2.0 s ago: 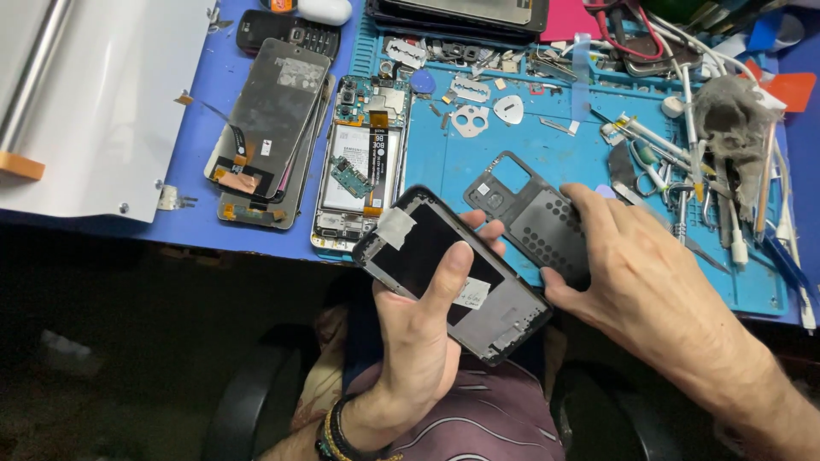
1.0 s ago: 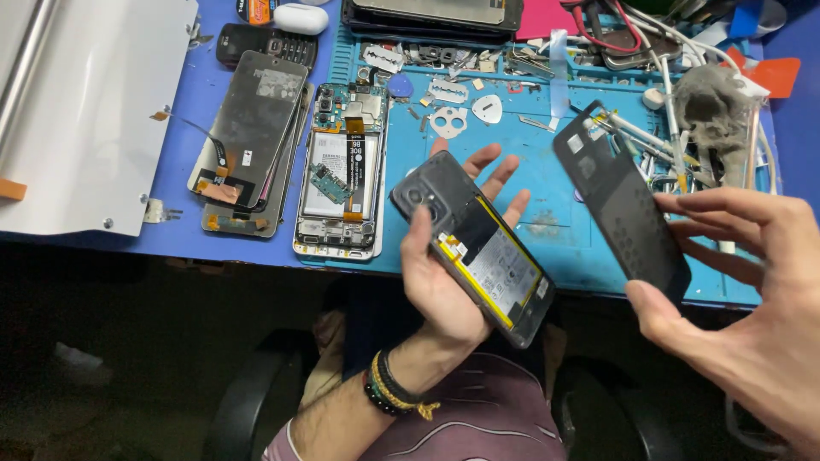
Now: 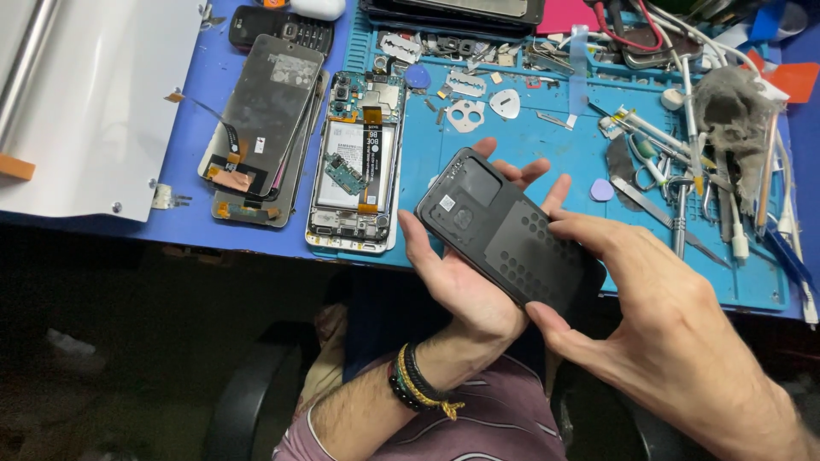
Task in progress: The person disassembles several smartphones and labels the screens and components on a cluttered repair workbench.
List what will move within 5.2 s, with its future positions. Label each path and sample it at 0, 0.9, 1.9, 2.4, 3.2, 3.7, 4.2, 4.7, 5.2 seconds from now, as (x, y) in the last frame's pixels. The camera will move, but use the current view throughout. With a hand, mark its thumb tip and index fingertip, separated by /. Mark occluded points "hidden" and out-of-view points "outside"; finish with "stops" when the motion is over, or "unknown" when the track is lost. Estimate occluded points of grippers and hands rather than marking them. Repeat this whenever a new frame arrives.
black smartphone body with exposed battery: (497, 254) (511, 234) outside outside (474, 5) (495, 12) stops
black phone back cover with dot pattern: (512, 238) (516, 222) outside outside outside outside stops
grey cleaning rag: (735, 115) (735, 115) (735, 115) (735, 115) (735, 115) (735, 115) (790, 238) (563, 347) (539, 339)
metal tweezers: (666, 218) (666, 218) (666, 218) (666, 218) (666, 218) (666, 218) (666, 218) (701, 185) (730, 158)
slim metal screwdriver: (680, 220) (680, 220) (680, 220) (680, 220) (680, 220) (680, 220) (680, 220) (724, 188) (754, 167)
left hand: (394, 211)/(489, 142) (532, 257)/(527, 174) (458, 353)/(467, 338) (462, 350)/(471, 335) (492, 379)/(499, 359) (526, 408)/(538, 393) (586, 358)/(568, 262) (553, 323)/(562, 286) (529, 314)/(535, 281)
right hand: (538, 315)/(561, 221) (558, 304)/(576, 205) (514, 23)/outside (507, 35)/outside (793, 186)/(785, 163) (773, 155)/(816, 96) (733, 293)/(771, 252) (662, 215)/(670, 188) (778, 116)/(793, 100)

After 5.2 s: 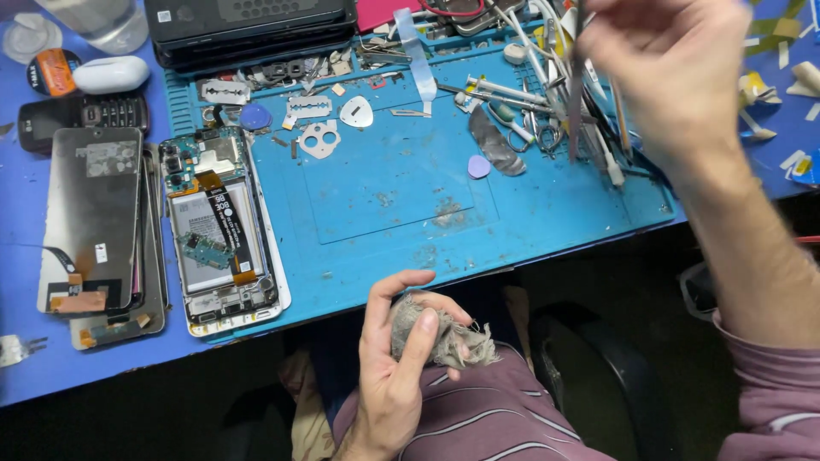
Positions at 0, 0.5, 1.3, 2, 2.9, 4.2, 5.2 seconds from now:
grey cleaning rag: (442, 336) (453, 332) (318, 216) (339, 235) (297, 291) (549, 426) (404, 261)
metal tweezers: (575, 90) (580, 112) stops
slim metal screwdriver: (592, 96) (596, 130) stops
left hand: (428, 312)/(430, 275) (446, 323)/(443, 279) (398, 359)/(375, 328) (386, 344)/(376, 328) (382, 352)/(378, 339) (394, 353)/(390, 335) (400, 332)/(393, 330)
right hand: (592, 43)/(598, 24) (601, 80)/(607, 51) (373, 196)/(313, 167) (385, 222)/(335, 209) (356, 285)/(348, 282) (520, 358)/(510, 364) (495, 256)/(440, 271)

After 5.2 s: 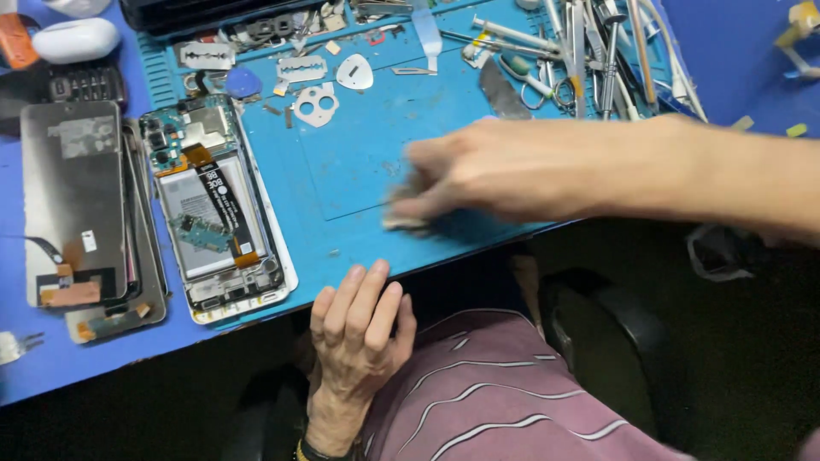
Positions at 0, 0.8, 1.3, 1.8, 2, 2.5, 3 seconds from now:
grey cleaning rag: (410, 211) (522, 160) (541, 125) (561, 90) (569, 75) stops
grey phone screen panel with flex cable: (74, 202) (74, 202) (74, 202) (74, 202) (32, 182) (28, 187) (328, 137)
left hand: (404, 293)/(398, 288) (420, 288)/(417, 262) (401, 293)/(397, 258) (59, 280)/outside (75, 233)/outside (74, 227)/outside (323, 240)/(141, 187)
right hand: (501, 208)/(445, 225) (616, 171)/(547, 165) unknown

